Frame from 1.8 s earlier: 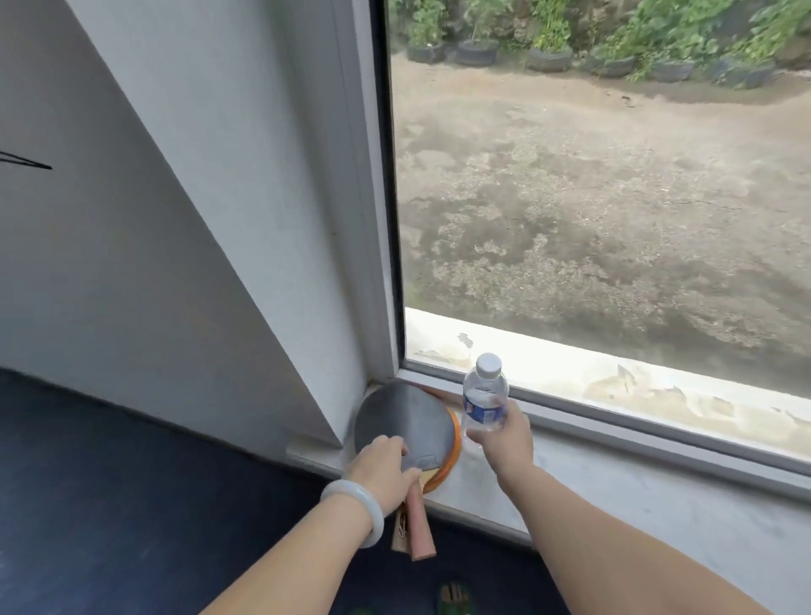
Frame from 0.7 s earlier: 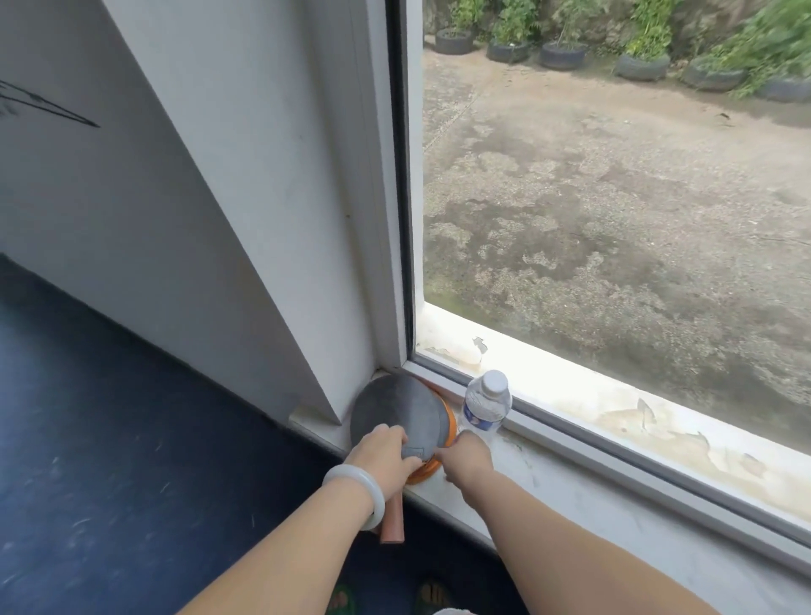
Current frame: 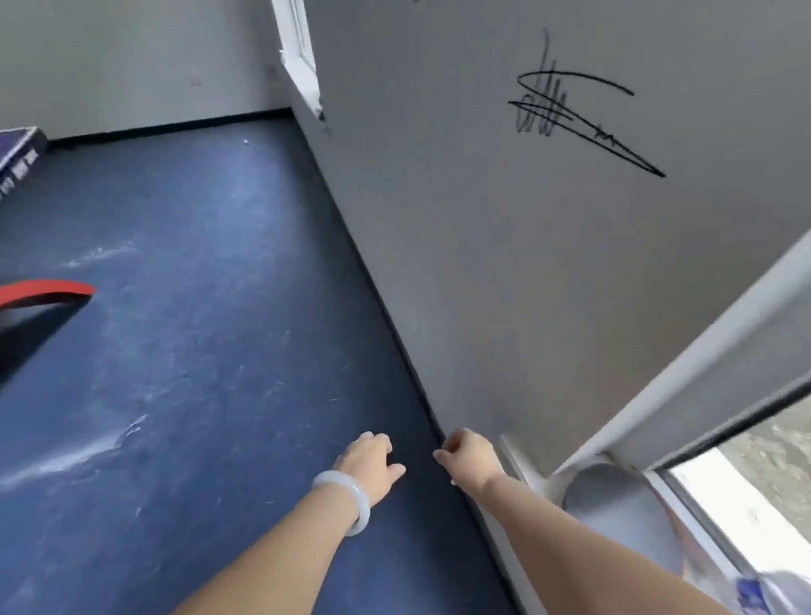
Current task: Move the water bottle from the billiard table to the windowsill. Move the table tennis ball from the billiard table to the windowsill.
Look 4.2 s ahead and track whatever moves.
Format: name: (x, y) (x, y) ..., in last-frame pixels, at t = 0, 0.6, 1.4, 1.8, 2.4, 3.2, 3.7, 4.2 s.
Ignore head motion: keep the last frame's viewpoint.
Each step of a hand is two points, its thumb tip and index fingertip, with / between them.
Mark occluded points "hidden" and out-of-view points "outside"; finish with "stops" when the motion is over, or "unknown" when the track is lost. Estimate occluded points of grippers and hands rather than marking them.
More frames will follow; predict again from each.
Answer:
left hand: (397, 459)/(388, 446) (119, 409)/(114, 409) (10, 313)/(0, 322) outside outside outside outside outside
right hand: (437, 452)/(445, 453) (207, 381)/(214, 375) (51, 293)/(59, 288) (7, 262)/(15, 260) outside outside outside outside

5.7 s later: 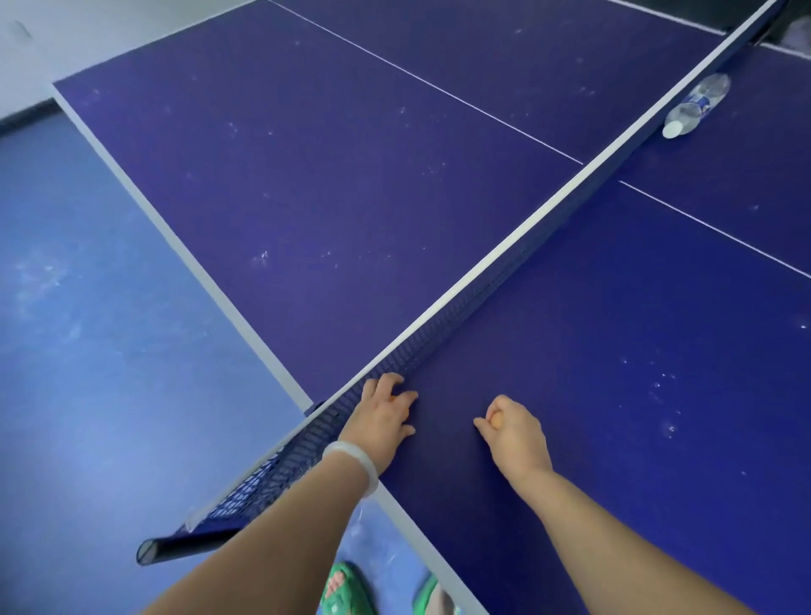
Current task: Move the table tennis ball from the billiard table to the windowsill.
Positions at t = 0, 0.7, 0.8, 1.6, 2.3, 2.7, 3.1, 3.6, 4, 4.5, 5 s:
orange table tennis ball: (497, 420) (435, 474) (412, 501) outside outside outside outside outside outside outside outside
orange table tennis ball: hidden (375, 476) (352, 503) outside outside outside outside outside outside outside outside
left hand: (416, 419)/(417, 384) (407, 484)/(383, 480) (385, 515)/(359, 513) outside outside outside outside outside outside outside outside
right hand: (480, 416)/(492, 424) (407, 485)/(428, 487) (381, 516)/(408, 515) outside outside outside outside outside outside outside outside

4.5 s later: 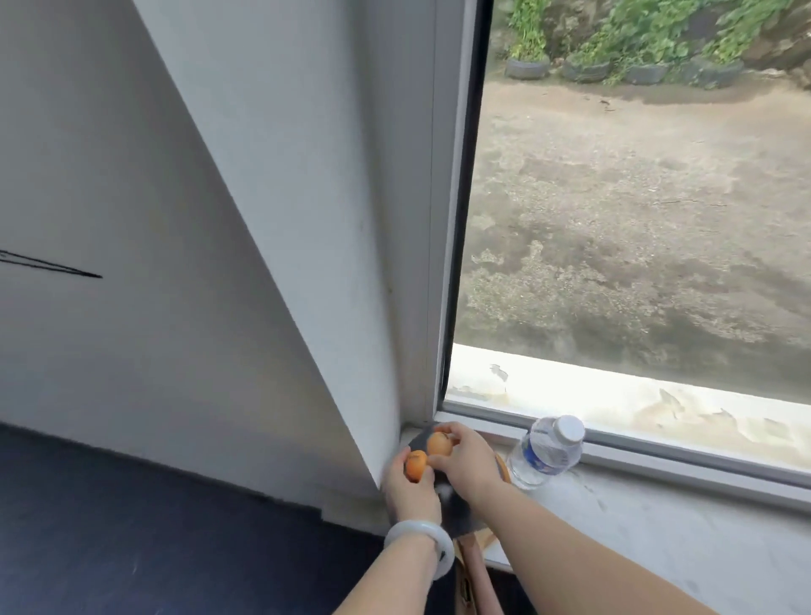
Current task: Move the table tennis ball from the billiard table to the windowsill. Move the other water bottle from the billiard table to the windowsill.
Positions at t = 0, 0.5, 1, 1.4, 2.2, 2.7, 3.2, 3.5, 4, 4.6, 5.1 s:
orange table tennis ball: (438, 444) (428, 426) (428, 426) (428, 426) (428, 426) (428, 426) hidden hidden hidden hidden hidden
orange table tennis ball: (416, 465) (406, 437) (406, 437) (406, 437) (406, 437) (406, 437) hidden hidden hidden hidden hidden
left hand: (426, 469)/(411, 447) (420, 460)/(401, 435) (422, 471)/(397, 448) (431, 483)/(405, 455) (417, 543)/(392, 519) outside outside unknown
right hand: (429, 461)/(432, 431) (435, 461)/(435, 415) (438, 473)/(443, 427) (441, 480)/(452, 438) (425, 540)/(425, 498) outside outside unknown

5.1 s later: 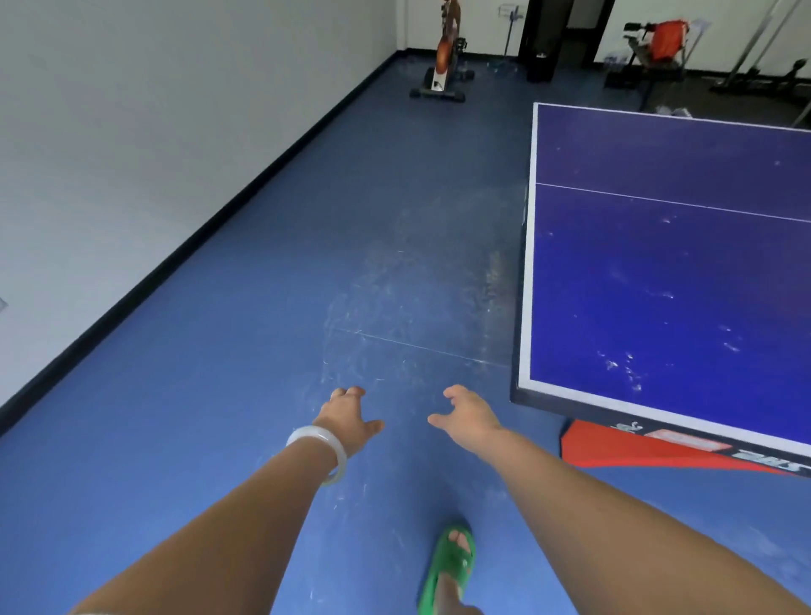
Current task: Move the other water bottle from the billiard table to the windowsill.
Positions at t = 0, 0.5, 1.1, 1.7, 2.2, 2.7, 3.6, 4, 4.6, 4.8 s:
left hand: (381, 423)/(361, 391) (404, 271)/(390, 262) (403, 174)/(399, 170) (415, 120)/(413, 120) (444, 93)/(446, 94) (481, 73)/(487, 74) (580, 45)/(588, 48) (613, 46)/(621, 50) (718, 35)/(726, 38) (750, 35)/(759, 39)
right hand: (431, 417)/(447, 391) (437, 275)/(450, 269) (433, 184)/(447, 185) (438, 137)/(452, 142) (464, 108)/(476, 114) (495, 87)/(507, 95) (581, 60)/(589, 67) (615, 57)/(622, 64) (718, 50)/(728, 57) (751, 51)/(761, 57)

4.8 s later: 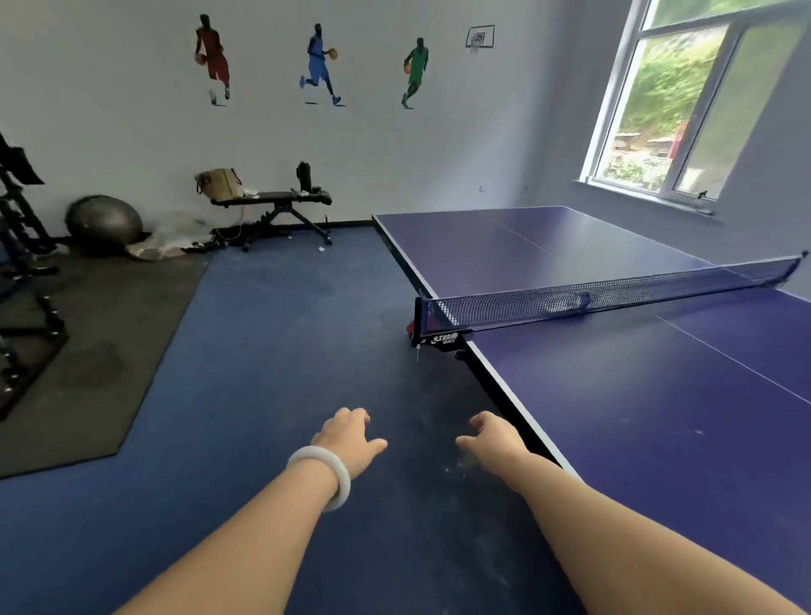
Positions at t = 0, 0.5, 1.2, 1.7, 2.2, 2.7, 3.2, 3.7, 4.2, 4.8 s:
clear water bottle with blue label: (566, 304) (566, 304) (566, 304) (566, 304) (566, 304) (566, 304) (572, 302) (573, 300) (543, 294) (476, 250)
left hand: (382, 437)/(365, 419) (342, 315)/(339, 305) (367, 257)/(368, 254) (405, 256)/(410, 255) (463, 267)/(468, 266) (490, 296)/(505, 282) (488, 299)/(503, 280) (488, 299)/(503, 281) (489, 297)/(505, 285) (446, 247)/(447, 249)
right hand: (456, 440)/(472, 423) (385, 329)/(402, 326) (393, 270)/(406, 272) (424, 272)/(437, 276) (485, 278)/(494, 284) (530, 285)/(545, 290) (553, 297)/(575, 305) (550, 301)/(574, 303) (524, 295)/(545, 297) (460, 254)/(472, 252)

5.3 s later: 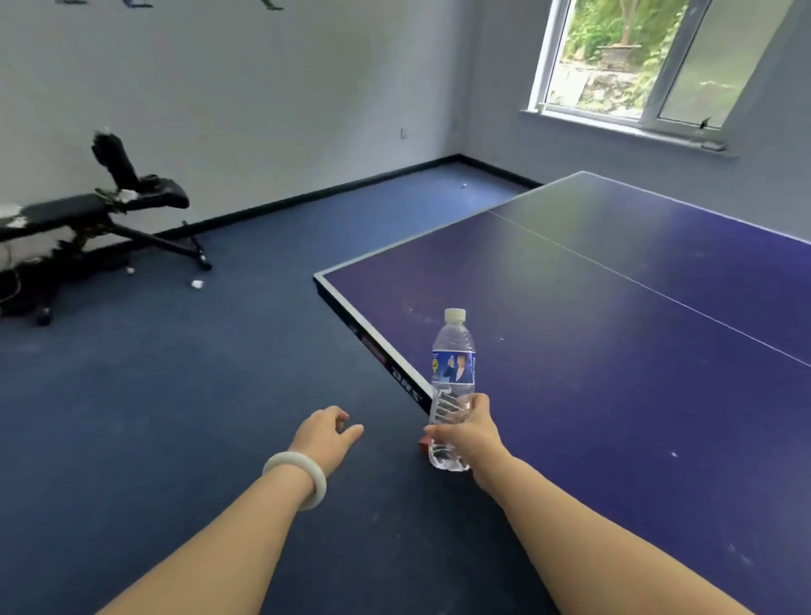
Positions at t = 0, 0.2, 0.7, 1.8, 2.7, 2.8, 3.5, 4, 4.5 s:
clear water bottle with blue label: (452, 389) (377, 362) (316, 274) (336, 202) (434, 161) (447, 157) (536, 138) (591, 140) (668, 153)
left hand: (357, 426)/(346, 419) (293, 407)/(283, 403) (268, 303)/(259, 304) (289, 199)/(288, 203) (409, 152)/(410, 154) (421, 149)/(422, 152) (512, 130)/(513, 132) (572, 131)/(572, 134) (651, 141)/(653, 145)
right hand: (425, 433)/(457, 406) (350, 401)/(379, 377) (298, 285)/(315, 281) (318, 203)/(333, 203) (420, 159)/(433, 161) (432, 154)/(445, 156) (523, 135)/(535, 137) (578, 137)/(589, 139) (654, 148)/(666, 153)

